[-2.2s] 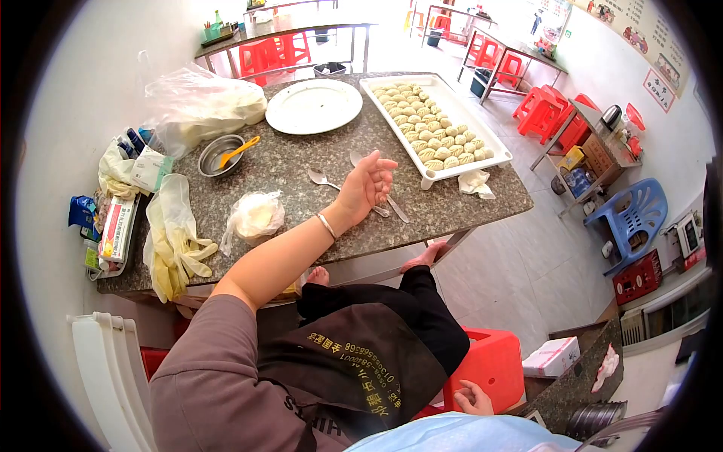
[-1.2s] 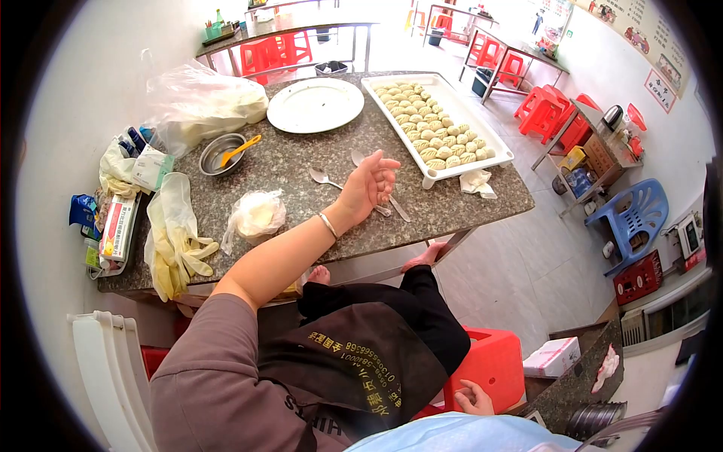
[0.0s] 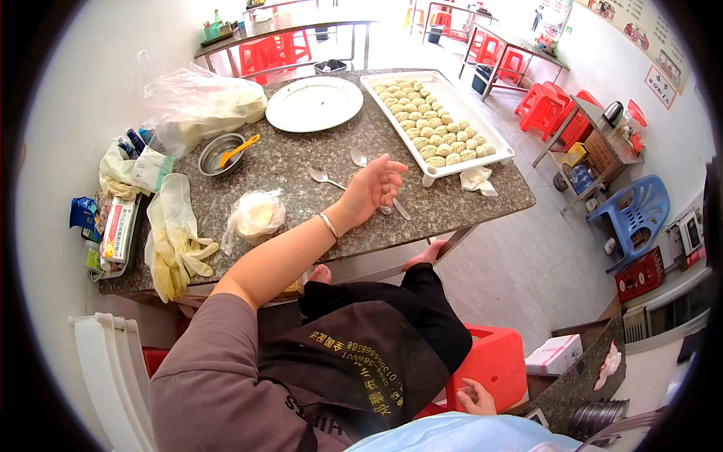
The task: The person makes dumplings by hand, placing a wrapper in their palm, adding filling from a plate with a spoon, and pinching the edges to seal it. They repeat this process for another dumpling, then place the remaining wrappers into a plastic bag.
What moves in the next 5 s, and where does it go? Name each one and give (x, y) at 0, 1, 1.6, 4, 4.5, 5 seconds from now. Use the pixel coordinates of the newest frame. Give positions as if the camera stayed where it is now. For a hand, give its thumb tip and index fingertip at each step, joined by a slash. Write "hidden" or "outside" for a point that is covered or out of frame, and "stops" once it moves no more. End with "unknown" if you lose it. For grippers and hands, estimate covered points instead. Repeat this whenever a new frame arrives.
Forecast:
left hand: (382, 155)/(403, 170) (390, 162)/(411, 178) (414, 191)/(418, 193) unknown

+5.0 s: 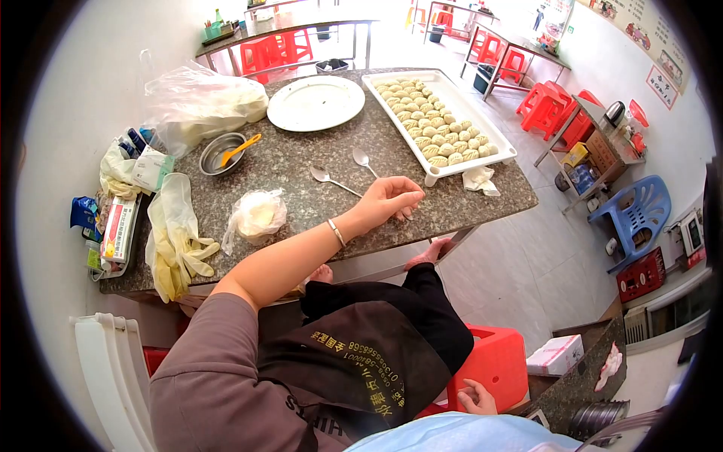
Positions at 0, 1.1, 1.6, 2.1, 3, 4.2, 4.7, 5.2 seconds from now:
left hand: (418, 195)/(422, 197) (418, 194)/(422, 197) (418, 194)/(422, 196) (415, 190)/(419, 191) (384, 209)/(382, 211) (385, 207)/(378, 209) (383, 208)/(376, 211) (382, 210)/(374, 214)
right hand: (460, 394)/(465, 381) (460, 395)/(465, 382) (459, 394)/(464, 382) (444, 395)/(449, 381) (559, 357)/(556, 353) (554, 361)/(552, 357) (539, 353)/(537, 350) (537, 353)/(535, 350)

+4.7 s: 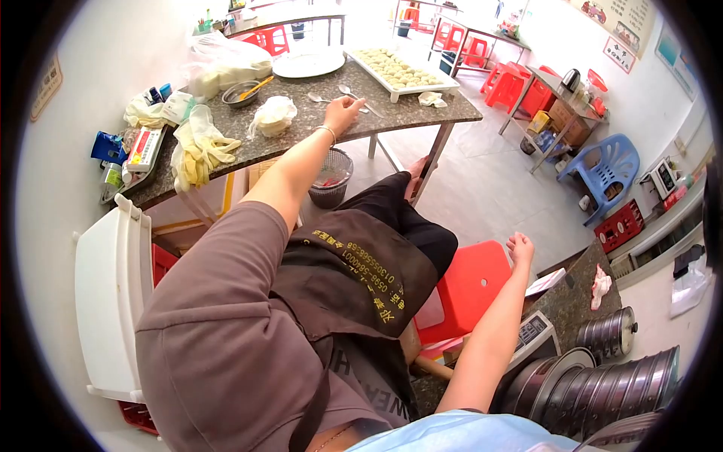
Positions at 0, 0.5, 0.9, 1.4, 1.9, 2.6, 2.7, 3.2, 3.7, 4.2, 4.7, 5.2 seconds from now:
left hand: (363, 101)/(358, 108) (363, 102)/(358, 110) (362, 101)/(358, 109) (362, 101)/(358, 110) (362, 102)/(357, 109) (361, 102)/(356, 110) (361, 102)/(357, 110) (358, 101)/(354, 109) (353, 106)/(349, 111) stops

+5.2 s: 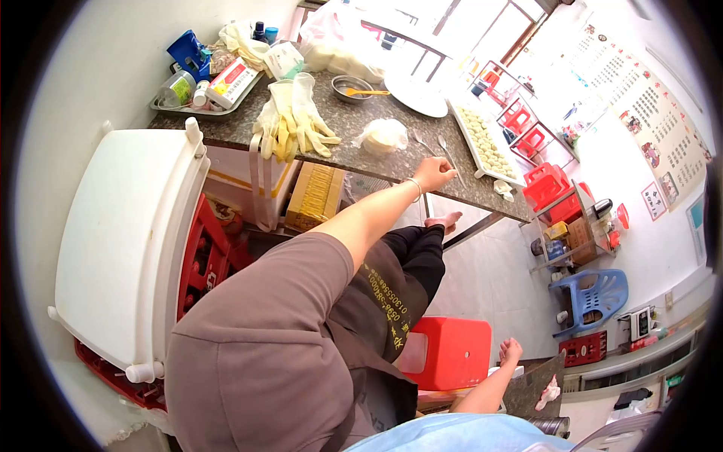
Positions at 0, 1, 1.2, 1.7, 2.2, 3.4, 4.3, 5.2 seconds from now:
left hand: (455, 173)/(449, 171) (455, 173)/(448, 172) (455, 174)/(449, 172) (480, 177)/(478, 176) (508, 184)/(503, 184) (501, 191)/(498, 191) stops
right hand: (511, 337)/(510, 337) (512, 337)/(509, 338) (509, 337)/(507, 338) (491, 350)/(489, 354) (476, 350)/(475, 352) (467, 331)/(466, 333) stops

